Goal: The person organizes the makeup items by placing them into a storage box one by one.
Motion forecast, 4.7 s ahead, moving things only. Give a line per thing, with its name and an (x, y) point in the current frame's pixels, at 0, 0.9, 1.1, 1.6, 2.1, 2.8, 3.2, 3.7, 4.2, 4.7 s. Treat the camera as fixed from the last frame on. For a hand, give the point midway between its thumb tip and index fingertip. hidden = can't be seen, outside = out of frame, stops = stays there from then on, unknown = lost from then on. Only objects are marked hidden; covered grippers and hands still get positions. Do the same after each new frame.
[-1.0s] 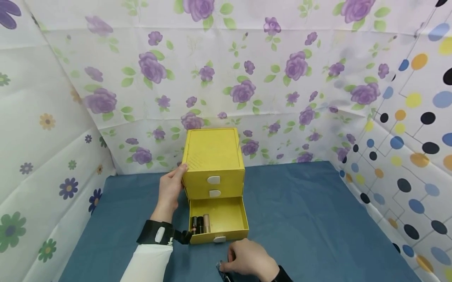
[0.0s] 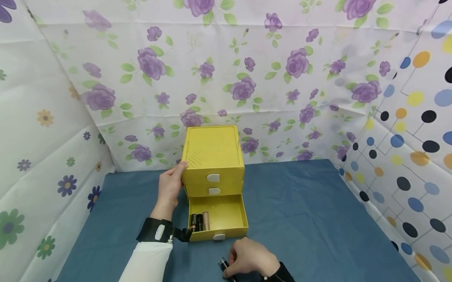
black cosmetic tube with clear cap: (228, 270) (230, 265) (230, 265) (231, 266) (230, 262) (224, 239) (226, 226) (226, 223) (224, 217) (222, 214)
right hand: (226, 268) (229, 262) (229, 262) (229, 262) (228, 258) (219, 235) (221, 213) (222, 211) (219, 205) (217, 202)

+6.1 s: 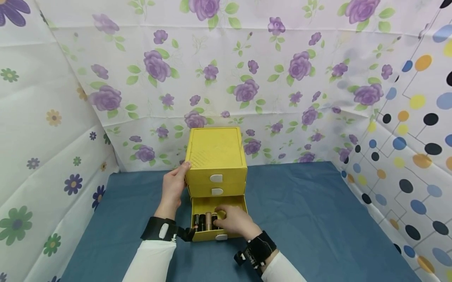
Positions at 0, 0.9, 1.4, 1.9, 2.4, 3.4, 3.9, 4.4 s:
left hand: (188, 164) (187, 163) (187, 164) (188, 163) (188, 160) outside outside outside
right hand: (212, 215) (215, 203) (245, 154) (239, 158) stops

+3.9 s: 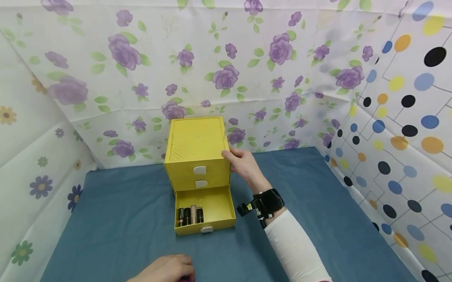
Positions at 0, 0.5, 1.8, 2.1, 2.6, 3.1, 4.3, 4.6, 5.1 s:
pink lipstick tube: hidden (191, 278) (206, 205) (204, 208) (201, 212) (197, 218) (200, 208) stops
yellow drawer with white handle: (205, 211) (205, 211) (205, 211) (205, 211) (205, 211) (205, 211) (204, 210) (204, 206) (203, 199)
left hand: outside (196, 277) (210, 205) (205, 211) (206, 210) (203, 220) (206, 225) (205, 219) (204, 208)

